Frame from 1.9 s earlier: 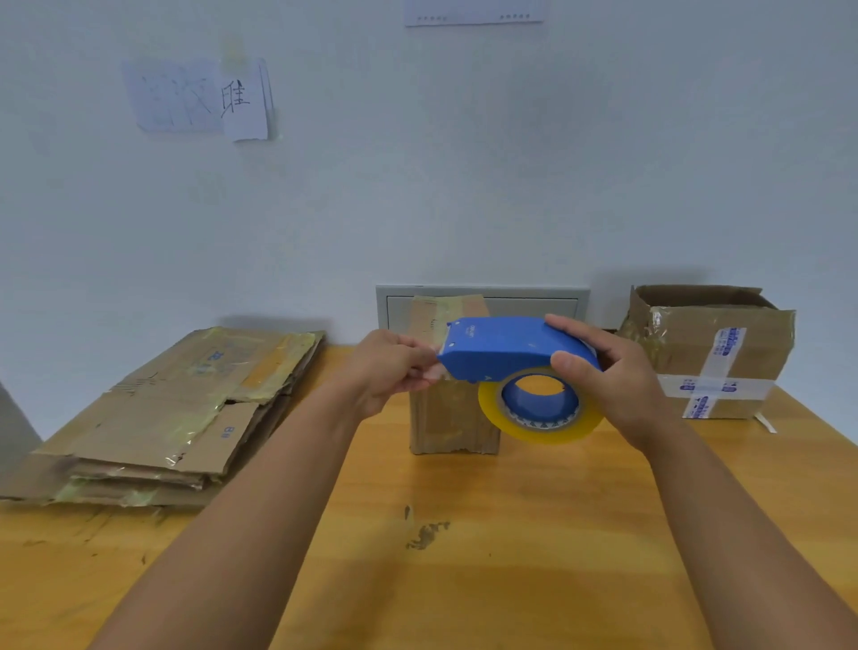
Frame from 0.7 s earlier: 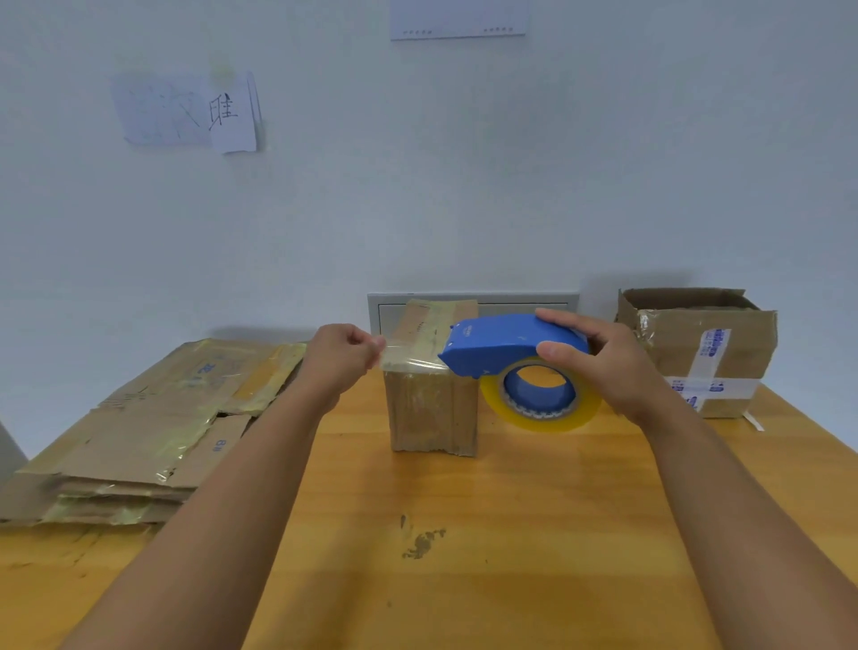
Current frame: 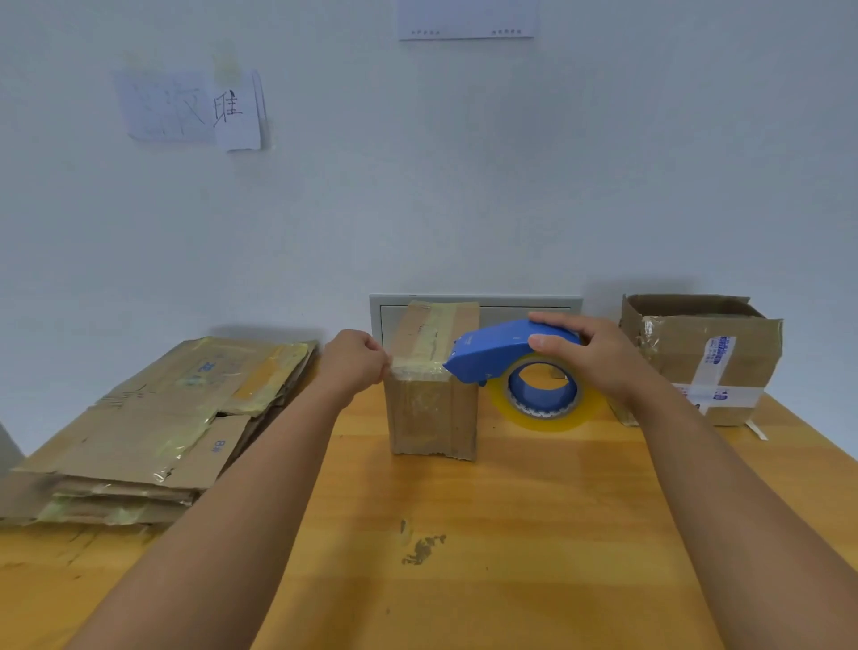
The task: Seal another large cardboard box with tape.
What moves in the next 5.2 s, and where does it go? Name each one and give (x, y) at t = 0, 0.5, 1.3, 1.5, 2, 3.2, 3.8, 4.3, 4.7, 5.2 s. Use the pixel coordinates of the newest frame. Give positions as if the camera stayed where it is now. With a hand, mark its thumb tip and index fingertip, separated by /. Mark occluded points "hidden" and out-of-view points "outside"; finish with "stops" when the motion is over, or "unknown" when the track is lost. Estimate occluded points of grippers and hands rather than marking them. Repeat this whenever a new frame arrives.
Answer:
blue tape dispenser with yellow tape roll: (528, 363) (526, 368) (515, 378) (515, 378) (558, 392) (568, 416) (535, 405) stops
left hand: (387, 354)/(385, 360) (384, 352)/(374, 366) (439, 391)/(431, 366) (453, 393)/(441, 367) (457, 387)/(445, 373) (455, 397)/(452, 367) (470, 366)/(458, 370) (469, 409)/(456, 364) (474, 399)/(458, 364) (480, 367)/(456, 367)
right hand: (533, 338)/(526, 316) (535, 347)/(529, 322) (533, 349)/(528, 333) (536, 352)/(530, 336) (579, 383)/(566, 350) (561, 388)/(558, 373) (539, 390)/(560, 375) (524, 403)/(553, 384) (530, 407)/(557, 388) (533, 414)/(559, 392)

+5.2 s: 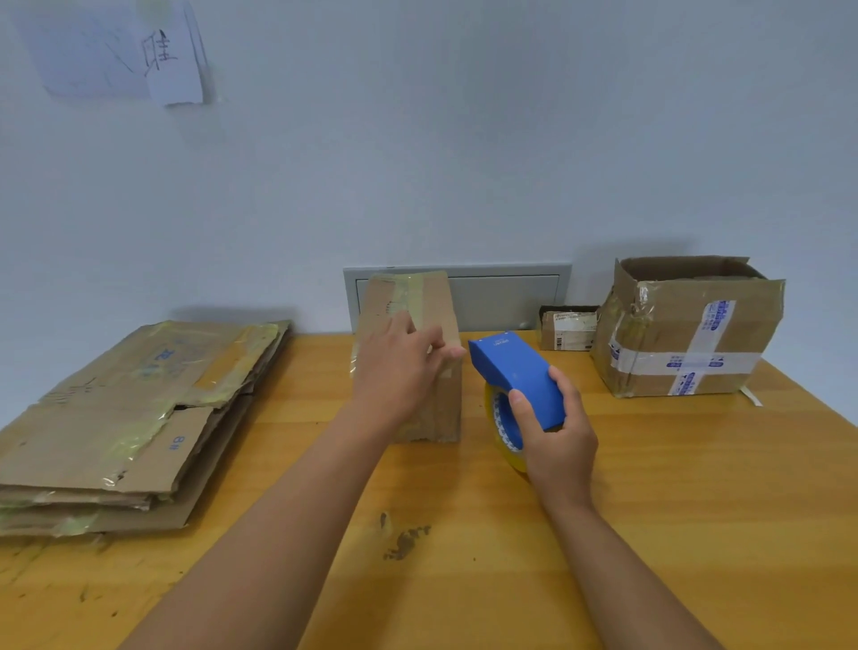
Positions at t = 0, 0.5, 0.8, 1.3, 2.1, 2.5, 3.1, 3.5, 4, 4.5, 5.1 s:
cardboard box with clear yellowish tape: (409, 354) (409, 354) (410, 354) (405, 357) (406, 356) (410, 357) (371, 357) (381, 355) stops
left hand: (462, 345)/(436, 346) (455, 356)/(427, 351) (455, 360)/(427, 351) (436, 345)/(423, 347) (426, 358)/(422, 344) (425, 349)/(415, 348) (393, 352)/(393, 348) (396, 360)/(392, 343) (398, 374)/(392, 340) (397, 361)/(391, 347) (397, 348)/(397, 356)

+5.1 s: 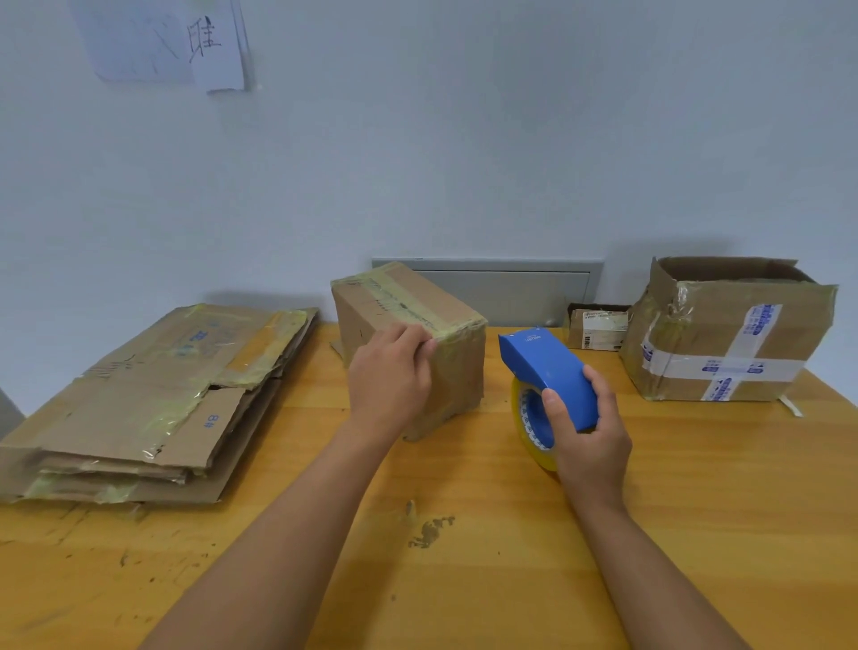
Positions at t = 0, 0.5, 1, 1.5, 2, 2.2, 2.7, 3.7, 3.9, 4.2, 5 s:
blue tape dispenser with yellow tape roll: (548, 387) (548, 387) (552, 387) (561, 387) (568, 387) (569, 387) (567, 386) (560, 385) (557, 384) (586, 359) (517, 344)
cardboard box with clear yellowish tape: (410, 347) (417, 347) (416, 347) (431, 368) (402, 353) (405, 354) (426, 356) (452, 363) (447, 369) (429, 383) (429, 383)
left hand: (428, 339)/(428, 347) (446, 339)/(438, 324) (481, 359)/(433, 331) (426, 353)/(418, 314) (448, 346)/(434, 297) (501, 341)/(461, 322) (447, 360)/(430, 326) (428, 373)/(430, 331) (431, 374)/(430, 323) (447, 361)/(431, 311) (424, 297)/(450, 307)
right hand: (556, 394)/(584, 367) (556, 393)/(585, 366) (560, 394)/(586, 368) (565, 388)/(599, 368) (570, 389)/(606, 369) (570, 393)/(605, 369) (570, 390)/(604, 368) (565, 387)/(601, 359) (563, 378)/(593, 354) (613, 353)/(631, 322) (570, 331)/(555, 296)

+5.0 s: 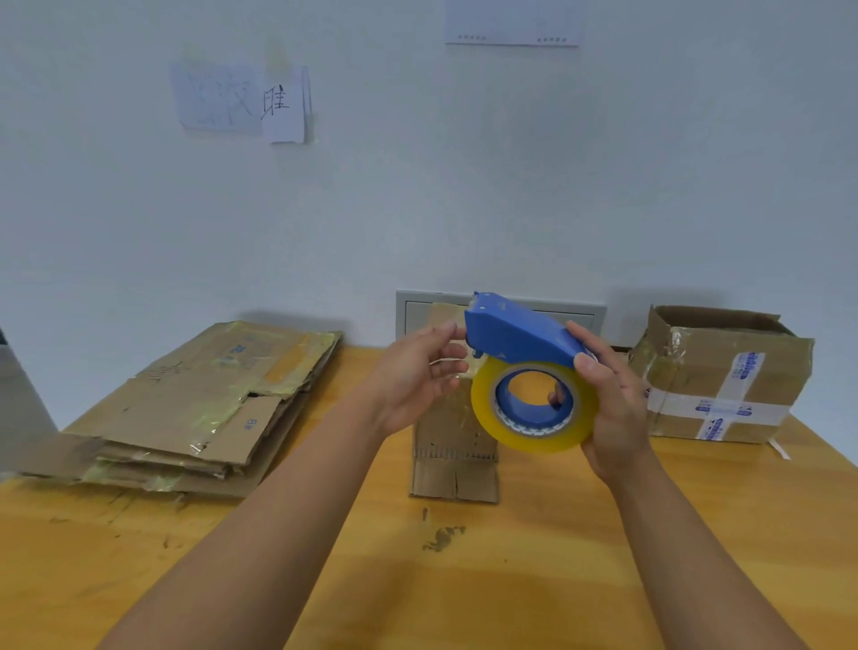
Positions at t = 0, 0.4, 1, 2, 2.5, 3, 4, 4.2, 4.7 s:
blue tape dispenser with yellow tape roll: (531, 369) (535, 371) (537, 382) (532, 384) (519, 369) (560, 378) (545, 366) stops
cardboard box with clear yellowish tape: (453, 398) (453, 398) (453, 398) (453, 398) (453, 398) (453, 398) (453, 398) (453, 398) (465, 381)
left hand: (454, 324)/(475, 334) (468, 350)/(481, 359) (460, 367)/(464, 364) (449, 381)/(448, 381) (423, 344)/(425, 357) (414, 347)/(399, 370) (412, 348)/(381, 349) (442, 385)/(448, 355) (455, 389)/(452, 377)
right hand: (576, 360)/(564, 330) (578, 358)/(559, 334) (576, 365)/(560, 340) (571, 373)/(553, 338) (545, 359)/(540, 321) (571, 360)/(562, 327) (551, 342)/(543, 316) (550, 343)/(543, 317) (556, 350)/(548, 324)

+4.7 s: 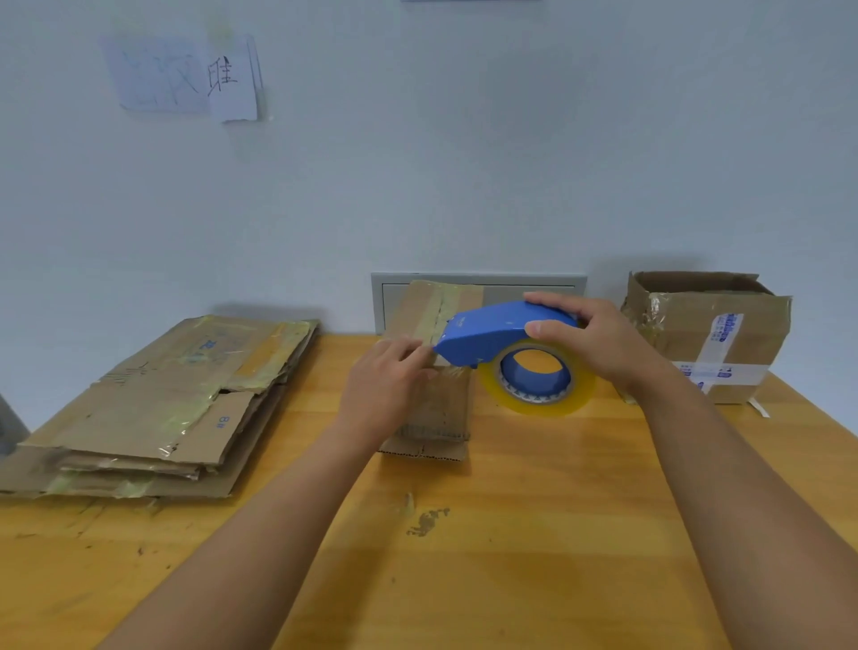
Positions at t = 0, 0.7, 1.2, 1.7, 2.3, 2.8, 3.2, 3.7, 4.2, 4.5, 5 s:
blue tape dispenser with yellow tape roll: (520, 348) (588, 380) (575, 412) (546, 393) (534, 395) stops
cardboard box with clear yellowish tape: (430, 365) (450, 365) (449, 362) (448, 361) (445, 360) stops
left hand: (430, 372)/(428, 360) (430, 389)/(449, 348) (436, 377)/(448, 349) (479, 344)/(453, 347) (476, 366)/(453, 360) (473, 372)/(454, 364) (468, 373)/(455, 362) (476, 351)/(460, 354) (481, 364)/(456, 364) (480, 364)/(454, 364) (454, 357)/(462, 340)
right hand: (529, 325)/(521, 299) (600, 369)/(587, 331) (546, 381)/(539, 367) (551, 375)/(576, 355) (538, 392)/(569, 368) stops

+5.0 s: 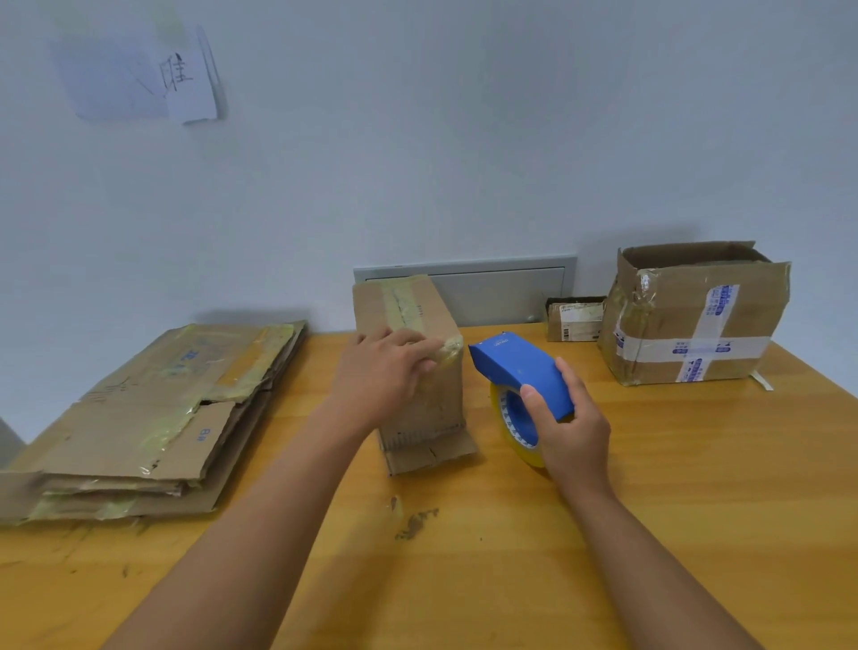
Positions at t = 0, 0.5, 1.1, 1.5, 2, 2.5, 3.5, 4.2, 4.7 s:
blue tape dispenser with yellow tape roll: (523, 387) (521, 387) (522, 388) (524, 387) (524, 387) (524, 385) (526, 398) (555, 463) (549, 463)
cardboard box with clear yellowish tape: (412, 363) (393, 363) (392, 359) (391, 358) (363, 362) (365, 361) (397, 369) (390, 366) (398, 363)
left hand: (434, 352)/(442, 333) (416, 348)/(413, 338) (421, 356)/(415, 347) (420, 357)/(422, 333) (418, 358)/(415, 335) (433, 349)/(417, 339) (380, 364)/(388, 354) (429, 368)/(414, 349) (334, 366)/(339, 332)
right hand: (528, 387)/(559, 358) (530, 388)/(558, 356) (532, 389)/(558, 355) (531, 388)/(560, 356) (532, 389)/(561, 358) (532, 389)/(561, 358) (513, 410)/(526, 364) (497, 413)/(528, 397) (464, 319)/(469, 325)

